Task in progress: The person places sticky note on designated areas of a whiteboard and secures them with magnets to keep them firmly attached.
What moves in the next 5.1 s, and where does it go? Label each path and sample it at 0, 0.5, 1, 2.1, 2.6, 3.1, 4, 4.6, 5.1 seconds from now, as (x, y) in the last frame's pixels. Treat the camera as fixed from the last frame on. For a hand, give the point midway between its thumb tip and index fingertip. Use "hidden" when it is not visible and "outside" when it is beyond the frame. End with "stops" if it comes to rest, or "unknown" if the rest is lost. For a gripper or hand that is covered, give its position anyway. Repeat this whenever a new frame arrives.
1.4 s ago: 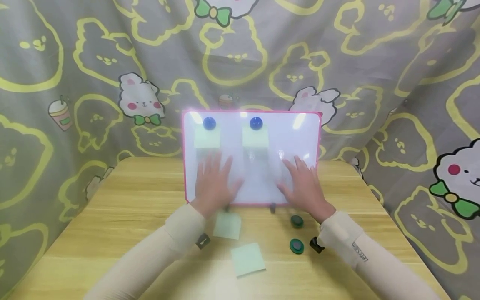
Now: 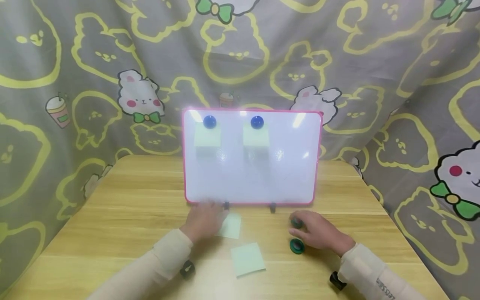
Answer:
pale green sticky note: (229, 226) (229, 226) (229, 228) (230, 231) (229, 232) (234, 226) (231, 215) (231, 212) (241, 203)
left hand: (225, 211) (219, 224) (218, 226) (219, 223) (221, 225) (222, 214) (226, 203) (226, 197) (230, 194)
right hand: (290, 229) (292, 248) (295, 249) (293, 246) stops

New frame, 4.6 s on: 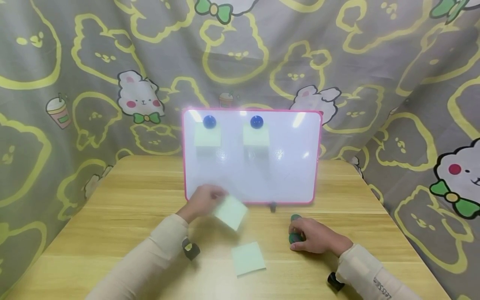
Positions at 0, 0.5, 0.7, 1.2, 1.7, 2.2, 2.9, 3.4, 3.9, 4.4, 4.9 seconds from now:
pale green sticky note: (231, 212) (240, 203) (244, 200) (249, 203) (254, 199) (263, 189) (272, 178) (283, 171) (288, 166) (289, 161) (293, 157)
round green magnet: (295, 238) (295, 238) (295, 237) (296, 237) (296, 232) (297, 227) (301, 210) (303, 190) (308, 173) (306, 162) (305, 152)
left hand: (226, 197) (230, 194) (233, 193) (244, 189) (249, 191) (256, 184) (266, 174) (279, 168) (283, 163) (284, 158) (287, 154)
right hand: (292, 244) (292, 243) (292, 243) (293, 243) (294, 239) (294, 232) (300, 213) (303, 190) (309, 172) (307, 160) (307, 148)

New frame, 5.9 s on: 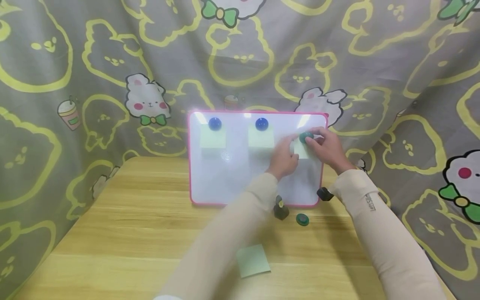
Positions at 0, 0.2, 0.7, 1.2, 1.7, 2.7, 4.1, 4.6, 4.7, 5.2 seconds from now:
round green magnet: (306, 137) (304, 135) (303, 129) (300, 126) stops
left hand: (298, 144) (297, 142) (297, 145) (298, 145) (298, 145) (299, 145) (294, 140) (294, 137) (293, 139) (290, 170)
right hand: (309, 135) (307, 133) (306, 125) (304, 122) (304, 122) (304, 121) (305, 122) (305, 125) (305, 127) (309, 146)

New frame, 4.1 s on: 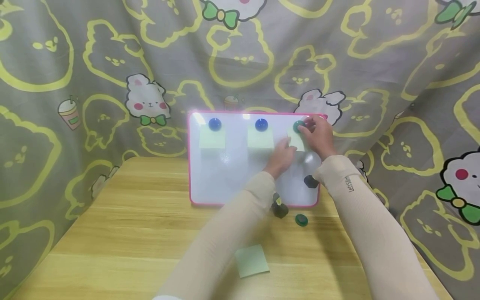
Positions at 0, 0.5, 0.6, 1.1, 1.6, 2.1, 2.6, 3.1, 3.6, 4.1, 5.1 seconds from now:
pale green sticky note: (253, 261) (253, 261) (253, 261) (253, 261) (253, 261) (253, 261) (253, 260) (250, 255) (245, 254) (236, 249) (233, 230)
left hand: (294, 141) (293, 138) (293, 139) (289, 170) (276, 195) (263, 235) (248, 260) (242, 255) (245, 254) (237, 246) (227, 220)
right hand: (304, 123) (305, 126) (305, 128) (308, 147) (304, 176) (298, 205) (299, 222) (300, 225) stops

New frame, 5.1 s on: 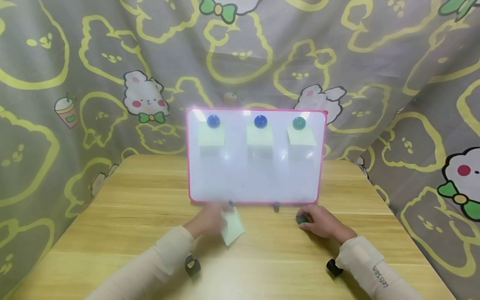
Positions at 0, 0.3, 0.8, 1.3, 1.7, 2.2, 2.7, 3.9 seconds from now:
pale green sticky note: (232, 227) (232, 234) (230, 245) (227, 246) (230, 241) (230, 240) (229, 235) (224, 216)
round green magnet: (301, 219) (302, 220) (301, 221) (300, 222) (301, 221) (301, 221) (300, 219) (296, 207)
left hand: (226, 217) (226, 224) (225, 234) (223, 233) (224, 230) (223, 230) (223, 222) (218, 207)
right hand: (301, 223) (301, 224) (300, 225) (300, 226) (300, 226) (299, 226) (298, 223) (294, 209)

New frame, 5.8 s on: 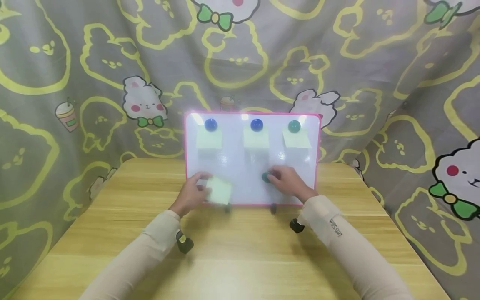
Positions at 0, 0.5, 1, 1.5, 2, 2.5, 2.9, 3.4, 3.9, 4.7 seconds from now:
pale green sticky note: (218, 190) (219, 184) (215, 181) (214, 179) (213, 177) stops
round green magnet: (268, 177) (254, 171) (246, 168) (236, 166) (227, 166) (221, 166) (215, 165) (211, 164) stops
left hand: (210, 184) (210, 178) (207, 175) stops
right hand: (268, 177) (257, 172) (249, 168) (239, 166) (230, 166) (224, 165) (218, 165) stops

